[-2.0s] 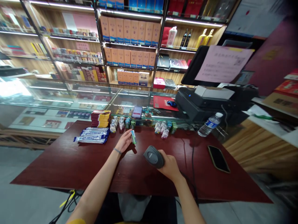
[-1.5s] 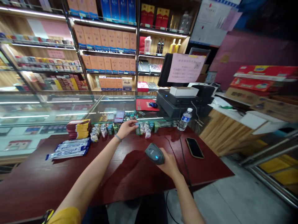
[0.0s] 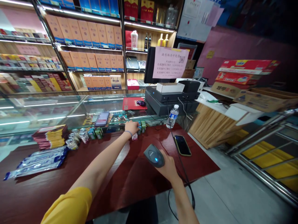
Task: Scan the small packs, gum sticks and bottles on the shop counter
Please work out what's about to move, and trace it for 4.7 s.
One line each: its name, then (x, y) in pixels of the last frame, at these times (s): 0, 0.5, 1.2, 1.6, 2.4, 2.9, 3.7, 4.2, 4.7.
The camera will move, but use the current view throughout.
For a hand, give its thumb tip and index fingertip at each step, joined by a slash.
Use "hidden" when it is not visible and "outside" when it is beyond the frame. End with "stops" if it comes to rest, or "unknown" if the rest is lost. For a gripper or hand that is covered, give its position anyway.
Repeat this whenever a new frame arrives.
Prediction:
gray handheld barcode scanner: (154, 156) (154, 156) (137, 155) (127, 155) (126, 157) (120, 166) (126, 164) (143, 159) (154, 157)
blue-green gum pack: (92, 134) (92, 134) (92, 134) (92, 134) (90, 139) (97, 151) (103, 149) (130, 128) (140, 128)
left hand: (139, 129)/(139, 126) (139, 128)/(139, 125) (100, 135)/(100, 133) (89, 137)/(90, 131) (90, 139)/(90, 136) (93, 147)/(96, 142) (99, 144)/(100, 141) (131, 129)/(130, 127) (140, 130)/(141, 128)
right hand: (156, 162)/(156, 153) (155, 162)/(155, 153) (138, 160)/(138, 154) (129, 161)/(129, 154) (128, 162)/(128, 155) (124, 171)/(121, 161) (129, 171)/(128, 162) (145, 165)/(145, 158) (155, 164)/(155, 156)

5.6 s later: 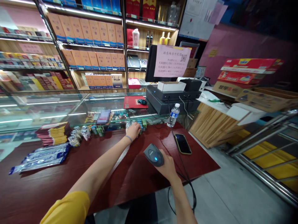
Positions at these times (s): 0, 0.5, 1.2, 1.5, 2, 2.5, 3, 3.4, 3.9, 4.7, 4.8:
gray handheld barcode scanner: (154, 155) (154, 155) (134, 154) (123, 154) (123, 151) (120, 151) (118, 158) (117, 159) (134, 153) (155, 148) (155, 148)
green gum pack: (101, 131) (101, 131) (101, 131) (101, 131) (101, 131) (98, 133) (93, 140) (92, 139) (109, 140) (146, 127) (146, 127)
left hand: (140, 129)/(141, 130) (140, 129)/(141, 129) (100, 138)/(99, 135) (91, 141)/(90, 137) (104, 134)/(96, 128) (101, 135)/(98, 132) (92, 142)/(94, 138) (92, 142)/(94, 138) (110, 143)/(107, 135) (146, 130)/(146, 126) (146, 130)/(146, 126)
right hand: (155, 161)/(155, 152) (155, 161)/(156, 152) (136, 159)/(136, 152) (125, 159)/(124, 152) (125, 156)/(124, 150) (124, 153)/(123, 147) (123, 161)/(120, 152) (122, 162)/(119, 154) (137, 157)/(136, 150) (158, 151)/(157, 145) (159, 151)/(158, 145)

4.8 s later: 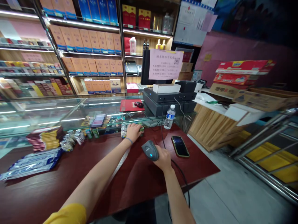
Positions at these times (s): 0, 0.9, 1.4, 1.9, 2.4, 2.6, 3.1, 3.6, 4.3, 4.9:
gray handheld barcode scanner: (150, 151) (154, 149) (154, 148) (140, 148) (124, 152) (124, 153) (121, 155) (117, 163) (130, 154) (155, 150)
green gum pack: (95, 133) (95, 133) (95, 133) (95, 133) (95, 133) (96, 133) (96, 139) (94, 144) (104, 146) (141, 137)
left hand: (142, 132)/(142, 128) (140, 132)/(141, 129) (140, 132)/(141, 128) (104, 135)/(104, 130) (97, 137)/(92, 130) (99, 135)/(94, 129) (95, 138)/(92, 133) (93, 142)/(94, 136) (105, 144)/(104, 139) (141, 139)/(142, 135)
right hand: (154, 154)/(153, 147) (157, 152)/(157, 146) (157, 152)/(157, 146) (143, 152)/(142, 145) (127, 155)/(125, 148) (127, 156)/(125, 148) (125, 158)/(123, 151) (122, 166)/(119, 158) (133, 159)/(132, 151) (157, 153)/(157, 147)

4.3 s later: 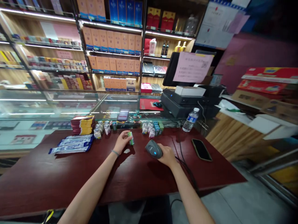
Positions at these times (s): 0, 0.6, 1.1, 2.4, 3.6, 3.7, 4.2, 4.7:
gray handheld barcode scanner: (154, 149) (177, 149) (177, 148) (165, 146) (144, 148) (144, 148) (144, 149) (140, 156)
green gum pack: (131, 138) (163, 135) (163, 132) stops
blue-green gum pack: (114, 126) (114, 126) (114, 126) (114, 126) (116, 124) (117, 125) (118, 133) (120, 135)
left hand: (132, 136)/(130, 132) (163, 137)/(164, 133) (163, 135)/(163, 130) (131, 135)/(129, 131) (119, 127)/(113, 123) (119, 127)/(115, 124) (117, 133)/(120, 132) (119, 135)/(121, 133)
right hand: (156, 154)/(156, 147) (180, 152)/(180, 147) (180, 152)/(180, 146) (167, 150)/(167, 144) (146, 150)/(145, 144) (146, 150)/(145, 144) (147, 153)/(145, 146) (145, 160)/(142, 153)

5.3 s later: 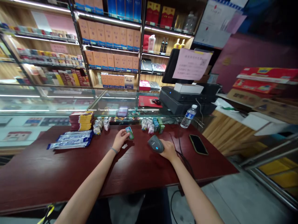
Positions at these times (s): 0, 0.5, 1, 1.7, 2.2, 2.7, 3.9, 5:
gray handheld barcode scanner: (156, 144) (172, 143) (172, 144) (169, 145) (137, 145) (135, 144) (137, 150) (164, 145)
blue-green gum pack: (130, 133) (157, 131) stops
small white and pink gum bottle: (106, 125) (106, 125) (106, 125) (106, 125) (106, 125) (106, 124) (113, 131) (149, 133)
left hand: (130, 133)/(129, 131) (157, 135)/(156, 131) (159, 134)/(157, 130) (152, 134)/(149, 129) (108, 133)/(106, 130) (113, 130)/(106, 120) (110, 130)/(114, 126) (150, 136)/(148, 130)
right hand: (157, 148)/(157, 141) (174, 146)/(174, 141) (175, 147)/(175, 141) (173, 147)/(171, 141) (139, 146)/(139, 140) (139, 145)/(137, 141) (139, 150)/(137, 144) (167, 147)/(165, 141)

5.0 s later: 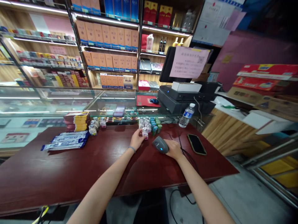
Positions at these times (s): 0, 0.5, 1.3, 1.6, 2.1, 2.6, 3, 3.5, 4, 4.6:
gray handheld barcode scanner: (161, 145) (161, 144) (139, 145) (132, 148) (132, 148) (132, 148) (132, 149) (140, 146) (158, 135) (160, 135)
small white and green gum bottle: (93, 131) (93, 131) (93, 131) (93, 131) (94, 127) (112, 133) (112, 133) (129, 130) (141, 128) (142, 129)
left hand: (146, 136)/(145, 130) (151, 135)/(149, 131) (110, 133)/(106, 129) (94, 132)/(87, 128) (97, 132)/(91, 125) (110, 135)/(110, 129) (109, 134)/(111, 129) (132, 134)/(129, 129) (143, 132)/(140, 128) (141, 131)/(137, 124)
right hand: (164, 147)/(161, 141) (164, 147)/(163, 140) (143, 147)/(141, 141) (136, 148)/(134, 142) (135, 148)/(134, 143) (135, 149)/(134, 142) (134, 150)/(134, 145) (142, 148)/(142, 142) (157, 139)/(159, 136) (158, 138)/(161, 135)

